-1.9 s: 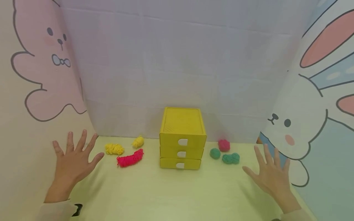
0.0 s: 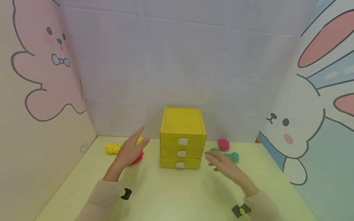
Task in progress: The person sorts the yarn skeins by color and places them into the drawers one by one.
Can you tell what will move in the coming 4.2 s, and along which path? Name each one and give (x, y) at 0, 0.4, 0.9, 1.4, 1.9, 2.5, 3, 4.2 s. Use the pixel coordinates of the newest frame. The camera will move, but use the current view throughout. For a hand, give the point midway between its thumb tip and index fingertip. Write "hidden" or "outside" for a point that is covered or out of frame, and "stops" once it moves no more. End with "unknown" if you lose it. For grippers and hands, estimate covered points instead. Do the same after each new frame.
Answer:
left hand: (145, 132) (155, 127) (160, 123) stops
right hand: (205, 155) (195, 151) (185, 147) (182, 144) (180, 142) (180, 142) (180, 142) (180, 149)

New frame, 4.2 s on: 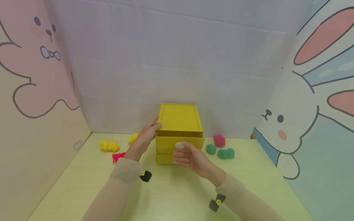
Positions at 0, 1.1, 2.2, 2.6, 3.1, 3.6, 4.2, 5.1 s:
yellow drawer with white handle: (180, 143) (180, 152) (180, 155) stops
right hand: (178, 146) (178, 158) (177, 165) (187, 175) (210, 173) (224, 159) (223, 153) (223, 151)

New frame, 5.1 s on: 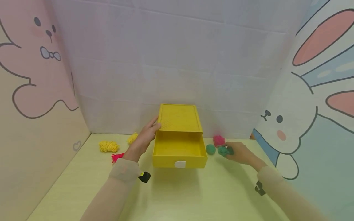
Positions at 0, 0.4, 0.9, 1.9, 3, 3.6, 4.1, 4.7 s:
green yarn skein: (226, 150) (214, 132) (191, 132) (168, 144) (168, 149) stops
right hand: (223, 151) (211, 134) (188, 134) (165, 146) (178, 137) (207, 132) (213, 139) (211, 147)

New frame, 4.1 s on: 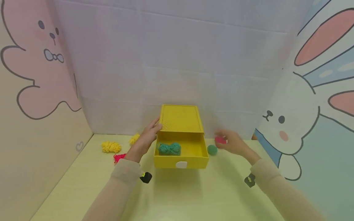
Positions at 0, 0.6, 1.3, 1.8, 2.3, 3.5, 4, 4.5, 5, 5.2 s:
green yarn ball: (212, 150) (212, 150) (212, 150) (216, 149) (220, 141) (195, 140) (190, 146) stops
right hand: (215, 140) (212, 147) (210, 151) (214, 150) (216, 142) (191, 142) (185, 148) (184, 149) (197, 138) (203, 137)

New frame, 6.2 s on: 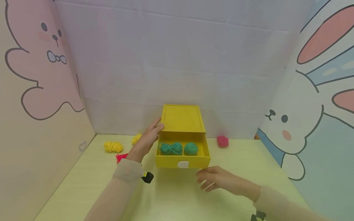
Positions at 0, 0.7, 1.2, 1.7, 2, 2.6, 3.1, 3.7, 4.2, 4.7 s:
yellow drawer with white handle: (183, 156) (183, 156) (183, 151) (182, 144) (182, 141) (183, 138) stops
right hand: (197, 176) (182, 164) (181, 157) (181, 147) (180, 144) (180, 140) (180, 140) (189, 148) (187, 154) (181, 152)

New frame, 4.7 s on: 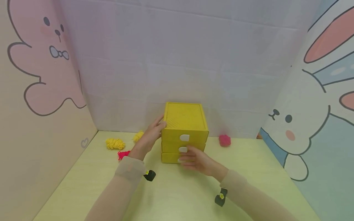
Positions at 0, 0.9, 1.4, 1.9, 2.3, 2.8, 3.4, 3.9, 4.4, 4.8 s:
yellow drawer with white handle: (183, 149) (183, 148) (183, 152) (184, 156) (184, 160) (184, 163) (184, 166) stops
right hand: (183, 150) (181, 151) (182, 155) (183, 162) (182, 168) (182, 173) (182, 177) (190, 185) (214, 192) (227, 174)

